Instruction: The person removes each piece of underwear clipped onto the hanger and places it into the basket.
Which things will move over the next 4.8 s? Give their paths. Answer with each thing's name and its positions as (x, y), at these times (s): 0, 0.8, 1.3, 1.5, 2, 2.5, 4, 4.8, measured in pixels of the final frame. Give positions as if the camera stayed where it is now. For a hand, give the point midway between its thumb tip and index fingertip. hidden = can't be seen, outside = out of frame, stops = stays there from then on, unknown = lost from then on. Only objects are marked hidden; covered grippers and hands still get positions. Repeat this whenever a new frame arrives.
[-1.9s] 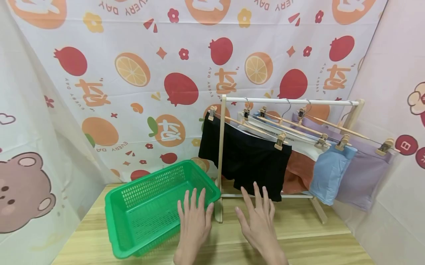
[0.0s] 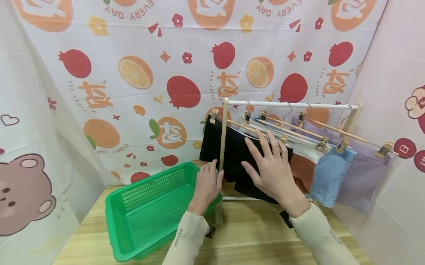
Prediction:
black underwear: (238, 155) (238, 155) (238, 155) (238, 155) (248, 156) (258, 161) (288, 182) (294, 197)
wooden clip hanger: (246, 127) (246, 127) (246, 127) (247, 127) (247, 127) (252, 125) (282, 141) (282, 160)
right hand: (234, 151) (243, 132) (243, 127) (242, 129) (243, 134) (251, 133) (280, 149) (278, 166)

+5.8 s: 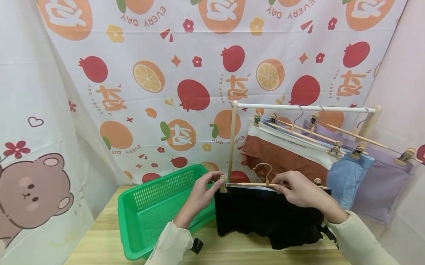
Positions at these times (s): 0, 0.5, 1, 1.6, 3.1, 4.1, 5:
black underwear: (269, 214) (261, 216) (256, 216) (253, 216) (261, 228) stops
wooden clip hanger: (267, 185) (260, 188) (256, 188) (253, 190) (250, 190) (244, 193) (243, 192)
left hand: (213, 178) (208, 182) (206, 184) (204, 185) (204, 181) (226, 195) (225, 193)
right hand: (263, 190) (251, 192) (247, 192) (245, 194) (242, 195) (236, 197) (237, 189)

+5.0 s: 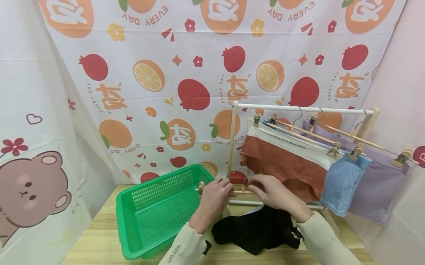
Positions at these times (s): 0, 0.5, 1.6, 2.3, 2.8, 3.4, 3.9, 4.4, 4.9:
right hand: (237, 189) (259, 182) (264, 192) (264, 190) (264, 191) (256, 181) (241, 184) (233, 193) (234, 197)

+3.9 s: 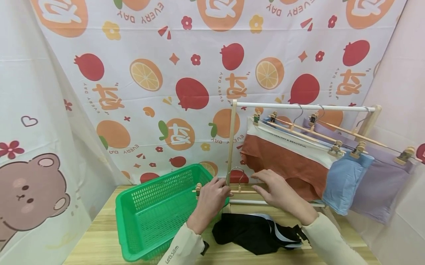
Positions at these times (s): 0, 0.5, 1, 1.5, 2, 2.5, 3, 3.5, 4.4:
black underwear: (256, 233) (256, 233) (256, 233) (256, 233) (256, 233) (256, 233) (264, 235) (265, 235) (268, 231)
wooden clip hanger: (239, 191) (240, 192) (240, 193) (245, 190) (257, 186) (262, 186) (266, 186) (268, 185) (270, 184)
left hand: (222, 194) (222, 195) (222, 195) (226, 193) (238, 214) (250, 231) (249, 233) (247, 233) (247, 222)
right hand: (241, 184) (233, 193) (234, 197) (240, 194) (251, 190) (256, 191) (261, 191) (262, 190) (264, 189)

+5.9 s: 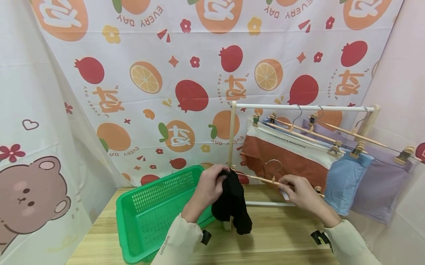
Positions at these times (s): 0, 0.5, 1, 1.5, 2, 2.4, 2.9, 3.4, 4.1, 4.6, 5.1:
black underwear: (231, 200) (209, 188) (173, 189) (152, 217) (151, 231) (156, 230) stops
wooden clip hanger: (274, 183) (274, 183) (273, 184) (273, 184) (272, 183) (273, 183) (273, 183) (274, 181) (279, 176) (284, 170) (286, 157)
left hand: (217, 174) (191, 162) (153, 167) (139, 197) (141, 219) (146, 220) (159, 212) (185, 197) (214, 165) (220, 159) (220, 160)
right hand: (268, 188) (268, 188) (267, 190) (267, 190) (267, 190) (267, 190) (267, 189) (267, 188) (273, 183) (279, 176) (281, 163)

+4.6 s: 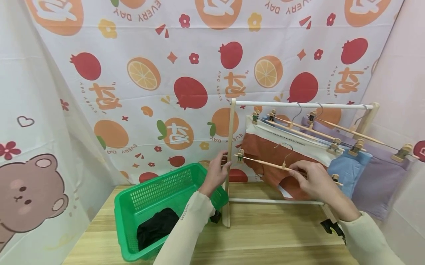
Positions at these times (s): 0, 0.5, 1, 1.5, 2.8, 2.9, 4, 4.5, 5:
wooden clip hanger: (284, 168) (285, 155) (275, 136) (264, 124) (256, 129) (256, 129) stops
rust underwear with white waistband: (286, 158) (286, 158) (286, 158) (286, 158) (286, 158) (286, 158) (286, 158) (291, 164) (296, 161)
wooden clip hanger: (290, 130) (290, 130) (290, 130) (290, 130) (290, 130) (290, 130) (290, 130) (292, 130) (297, 124)
right hand: (278, 174) (280, 161) (270, 141) (259, 128) (248, 130) (248, 128) (284, 133) (285, 134) (290, 127)

